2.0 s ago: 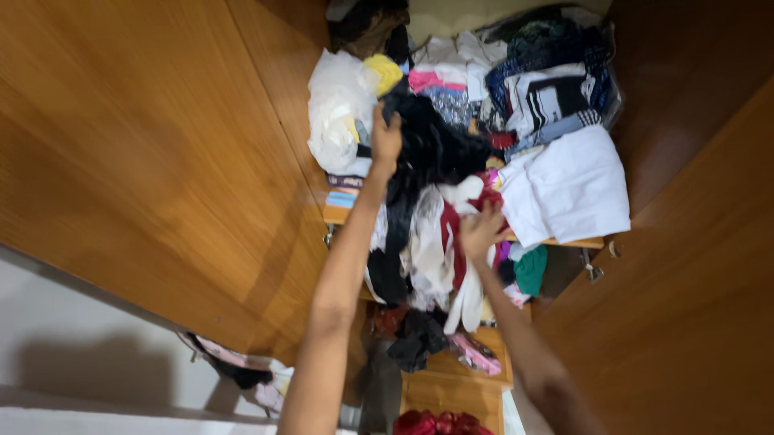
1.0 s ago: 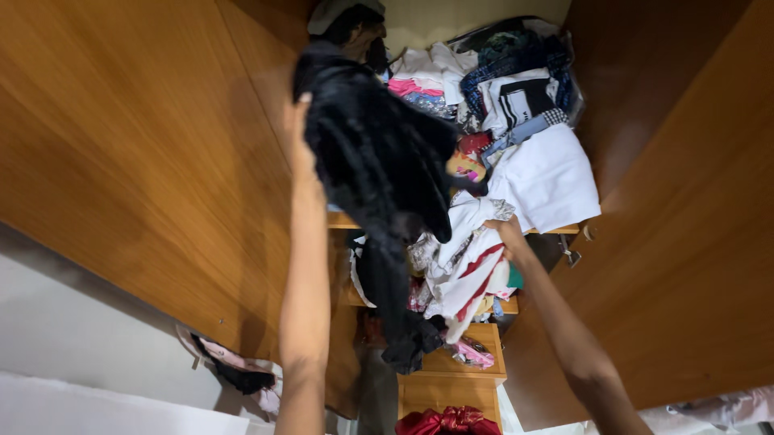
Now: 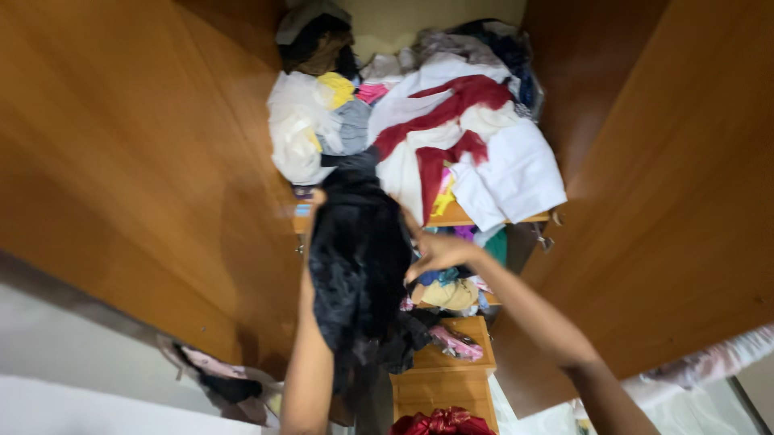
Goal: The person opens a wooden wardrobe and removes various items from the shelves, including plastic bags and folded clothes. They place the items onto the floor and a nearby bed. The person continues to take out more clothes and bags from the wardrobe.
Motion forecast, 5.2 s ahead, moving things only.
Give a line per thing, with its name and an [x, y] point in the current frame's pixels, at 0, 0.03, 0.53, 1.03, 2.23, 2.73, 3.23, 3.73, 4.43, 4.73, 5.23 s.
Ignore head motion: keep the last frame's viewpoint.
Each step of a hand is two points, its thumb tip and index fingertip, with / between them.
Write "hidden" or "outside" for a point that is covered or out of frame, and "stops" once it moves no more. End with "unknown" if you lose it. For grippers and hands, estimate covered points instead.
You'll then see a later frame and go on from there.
black velvet garment: [358, 260] [369, 263] [550, 319] outside hidden hidden hidden hidden outside stops
red and cream garment: [435, 130] [435, 130] [435, 130] [435, 130] [435, 130] [435, 130] [410, 136] [409, 148] [526, 300] [653, 412] outside
left hand: [333, 196]/[355, 190] [347, 194]/[368, 189] [481, 217]/[479, 209] [531, 222]/[537, 221] [382, 248]/[392, 245] [357, 226]/[341, 206] [346, 217]/[342, 210] [347, 222]/[341, 212] [357, 209]/[348, 201] [381, 221]/[363, 206] [415, 225]/[410, 200]
right hand: [421, 267]/[400, 224] [418, 274]/[398, 235] [569, 309]/[550, 309] outside [495, 207]/[476, 199] [431, 220]/[433, 215] [438, 124]/[431, 82] [448, 124]/[443, 112] [575, 292]/[571, 285] [745, 403]/[751, 372] outside

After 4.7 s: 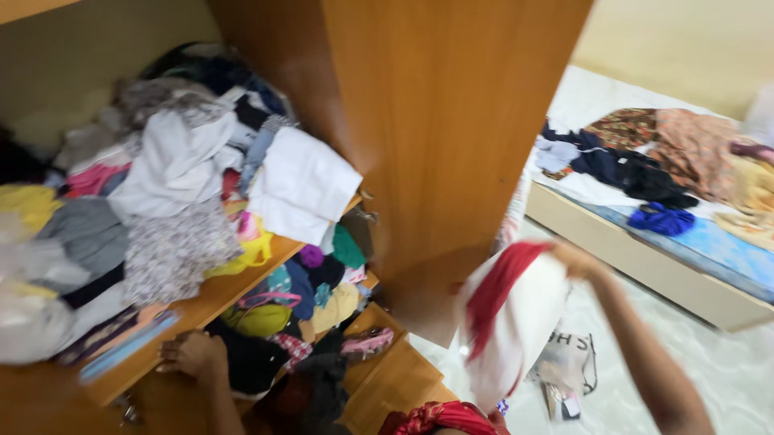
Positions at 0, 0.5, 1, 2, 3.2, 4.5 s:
red and cream garment: [510, 314] [708, 106] [510, 280] stops
folded white cloth: [302, 184] [302, 184] [302, 184] [288, 196] [434, 319] hidden
left hand: [210, 322]/[175, 324] [252, 297]/[229, 276] [249, 308]/[230, 285] [246, 319]/[231, 295] [242, 305]/[228, 287] [237, 291]/[243, 295]
right hand: [546, 257]/[537, 233] [624, 139]/[626, 127] [506, 177]/[476, 175] [315, 194]/[306, 170] [436, 271]/[431, 268] [319, 203]/[314, 199]

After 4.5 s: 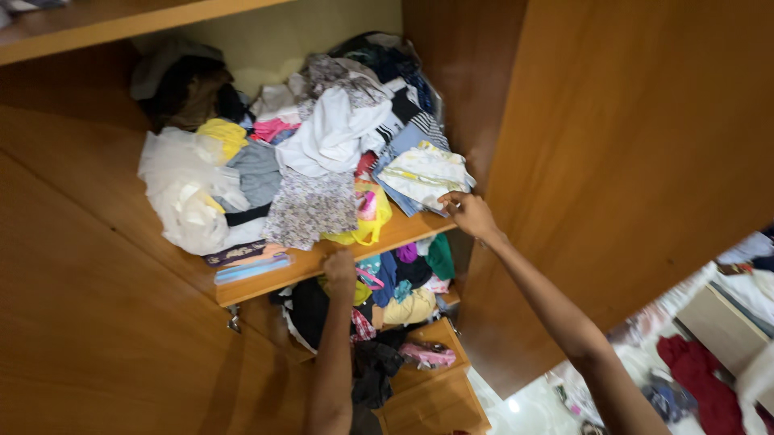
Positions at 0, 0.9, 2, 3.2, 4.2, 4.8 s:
white garment with yellow print: [426, 174] [421, 211] [532, 292] [678, 400] outside outside
blue denim shorts: [399, 157] [399, 157] [451, 285] [470, 294] outside outside
left hand: [344, 255]/[347, 260] [345, 261]/[346, 260] [430, 254]/[441, 250] [440, 229]/[456, 229] [514, 310]/[520, 303] [459, 289]/[467, 285]
right hand: [448, 207]/[444, 201] [434, 203]/[452, 194] [571, 279]/[568, 273] [764, 355]/[741, 335] outside [598, 283]/[585, 274]

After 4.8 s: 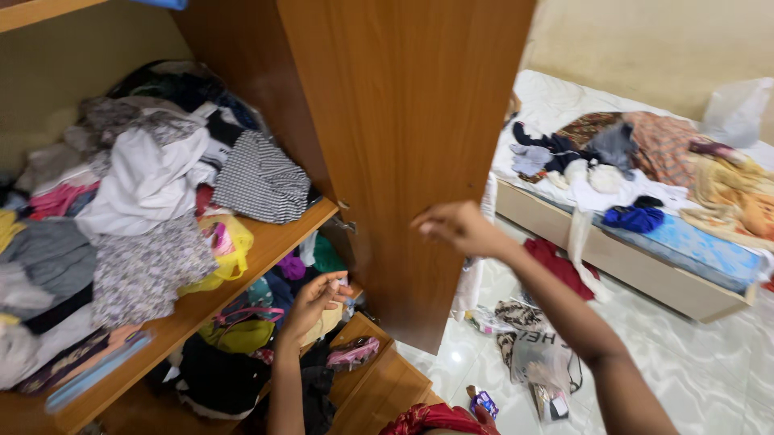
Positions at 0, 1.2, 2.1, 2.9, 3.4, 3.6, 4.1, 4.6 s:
black and white gingham shirt: [261, 179] [261, 179] [264, 172] [223, 328] [301, 327] [362, 307] [420, 265] [460, 244]
left hand: [336, 282]/[345, 275] [279, 249]/[267, 244] [223, 150]/[220, 154] [164, 285]/[161, 300] [243, 297]/[230, 293] [333, 319]/[295, 301] [279, 315]/[281, 307] [392, 286]/[380, 264]
right hand: [427, 227]/[418, 224] [300, 214]/[307, 217] [297, 218]/[306, 213] [268, 253]/[263, 242] [299, 267]/[288, 266] [325, 251]/[315, 255] [452, 281]/[443, 282] [457, 246]/[446, 243]

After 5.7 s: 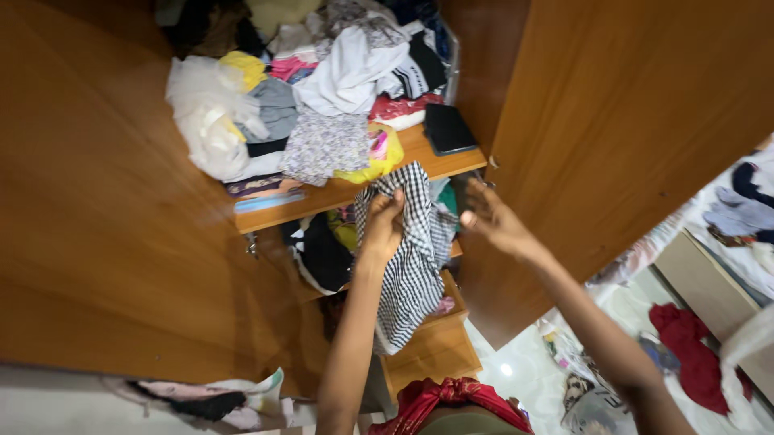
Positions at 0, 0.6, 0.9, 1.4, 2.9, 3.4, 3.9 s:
black and white gingham shirt: [405, 254] [351, 241] [410, 212] [459, 195] hidden hidden hidden
left hand: [402, 194]/[403, 206] [243, 233]/[234, 238] [336, 311]/[339, 308] [407, 198]/[404, 195] [548, 228]/[564, 215] [457, 208]/[464, 198] [482, 210]/[489, 204]
right hand: [460, 222]/[466, 181] [466, 214]/[466, 201] [469, 122]/[473, 92] [443, 137]/[439, 124] unknown

